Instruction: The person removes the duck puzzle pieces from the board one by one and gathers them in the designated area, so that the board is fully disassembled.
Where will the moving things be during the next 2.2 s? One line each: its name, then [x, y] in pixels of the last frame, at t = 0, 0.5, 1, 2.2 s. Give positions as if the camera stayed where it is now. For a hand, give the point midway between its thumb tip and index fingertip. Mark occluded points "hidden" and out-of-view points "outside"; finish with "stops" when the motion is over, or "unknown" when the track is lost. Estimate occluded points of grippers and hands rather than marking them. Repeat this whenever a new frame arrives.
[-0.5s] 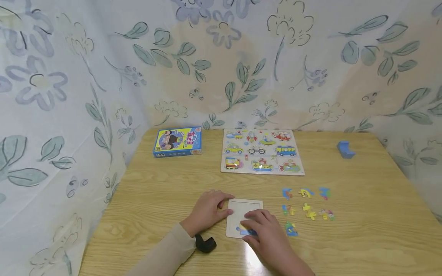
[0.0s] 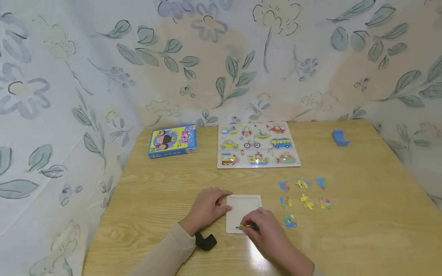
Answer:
yellow and blue duck puzzle piece: [245, 227] [270, 213] [306, 215] [309, 216]
right hand: [243, 230] [271, 216] [309, 214] [267, 220]

